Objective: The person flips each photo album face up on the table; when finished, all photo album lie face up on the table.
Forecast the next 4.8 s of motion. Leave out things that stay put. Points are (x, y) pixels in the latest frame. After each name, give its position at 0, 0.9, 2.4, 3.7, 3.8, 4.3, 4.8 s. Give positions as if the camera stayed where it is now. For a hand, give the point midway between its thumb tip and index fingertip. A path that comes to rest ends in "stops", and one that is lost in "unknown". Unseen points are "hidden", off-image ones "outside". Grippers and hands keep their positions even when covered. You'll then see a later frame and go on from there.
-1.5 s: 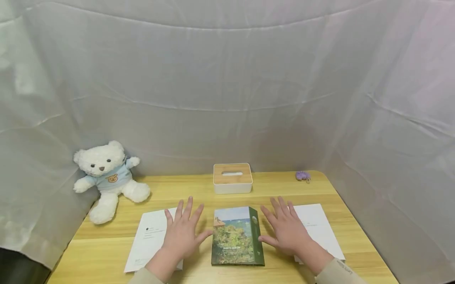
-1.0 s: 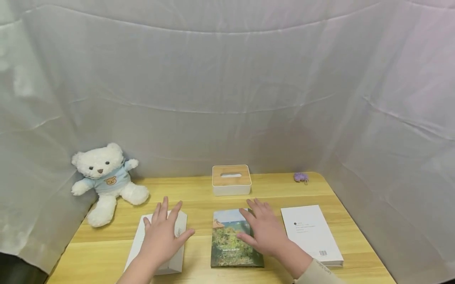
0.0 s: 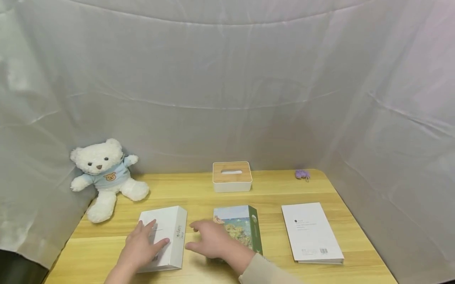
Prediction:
white photo album: (157, 237) (159, 236) (170, 232) (173, 229) (172, 229) (167, 229) (163, 230)
left hand: (163, 229) (165, 233) (170, 229) (172, 221) (171, 221) (166, 217) (166, 218)
right hand: (188, 236) (175, 248) (182, 235) (181, 227) (181, 228) (178, 229) (176, 230)

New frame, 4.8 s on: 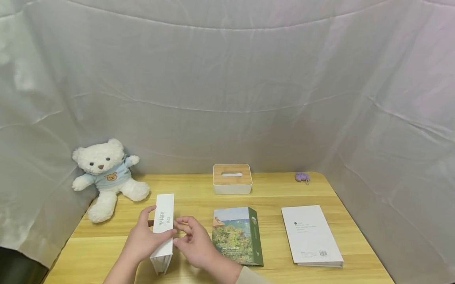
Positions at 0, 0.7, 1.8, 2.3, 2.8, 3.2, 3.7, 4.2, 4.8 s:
white photo album: (163, 230) (155, 230) (159, 232) (158, 235) (157, 238) (153, 238) stops
left hand: (167, 218) (158, 222) (148, 225) (140, 233) (140, 239) (140, 235) (159, 218) (208, 225) (222, 228)
right hand: (176, 230) (173, 248) (174, 250) (174, 253) (170, 256) (174, 255) (203, 236) (240, 223) (257, 227)

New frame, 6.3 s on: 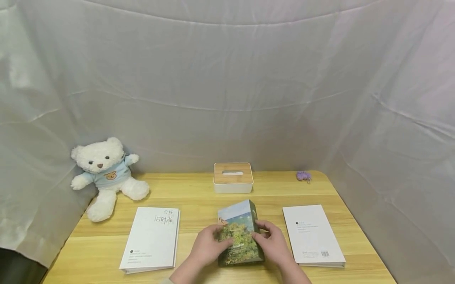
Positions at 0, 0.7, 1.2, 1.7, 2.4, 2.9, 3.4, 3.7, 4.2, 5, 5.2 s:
green landscape-cover photo album: (240, 233) (242, 233) (241, 233) (239, 232) (236, 229) (233, 228) (228, 228) (228, 227) (230, 227) (235, 230) (236, 230)
left hand: (230, 233) (231, 238) (235, 235) (239, 228) (235, 223) (232, 222) (233, 224) (231, 223) (227, 222) (228, 228) (226, 231)
right hand: (254, 227) (252, 228) (250, 228) (250, 227) (246, 227) (244, 230) (239, 237) (238, 241) (242, 240) (249, 238) (250, 239)

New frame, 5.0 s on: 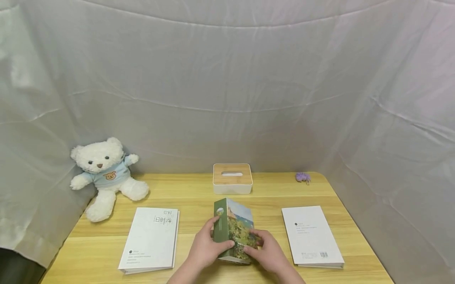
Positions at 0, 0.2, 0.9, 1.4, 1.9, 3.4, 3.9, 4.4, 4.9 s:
left hand: (227, 228) (225, 231) (228, 238) (225, 237) (221, 238) (280, 232) (297, 242) (304, 252) (311, 256)
right hand: (248, 239) (249, 240) (250, 241) (248, 242) (248, 243) (313, 225) (336, 233) (331, 241) (328, 239)

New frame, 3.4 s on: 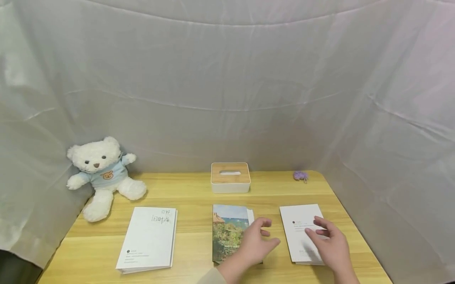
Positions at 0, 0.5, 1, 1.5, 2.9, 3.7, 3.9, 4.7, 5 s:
white photo album: (309, 234) (309, 234) (309, 233) (310, 232) (314, 229) (310, 226) (307, 225) (301, 223) (300, 223)
left hand: (278, 230) (295, 240) (302, 250) (309, 254) (311, 258) (315, 239) (314, 234) (304, 225) (303, 226)
right hand: (311, 223) (333, 231) (328, 239) (326, 237) (332, 232) (333, 231) (327, 230) (313, 240) (309, 245)

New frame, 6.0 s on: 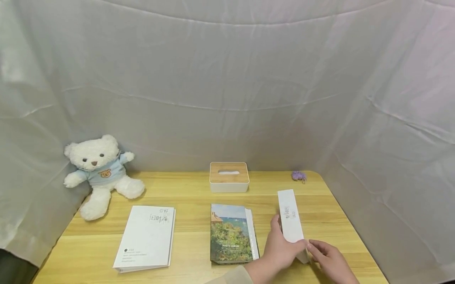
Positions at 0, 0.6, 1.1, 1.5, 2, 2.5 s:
left hand: (294, 226) (298, 230) (293, 234) (291, 236) (294, 239) (294, 240)

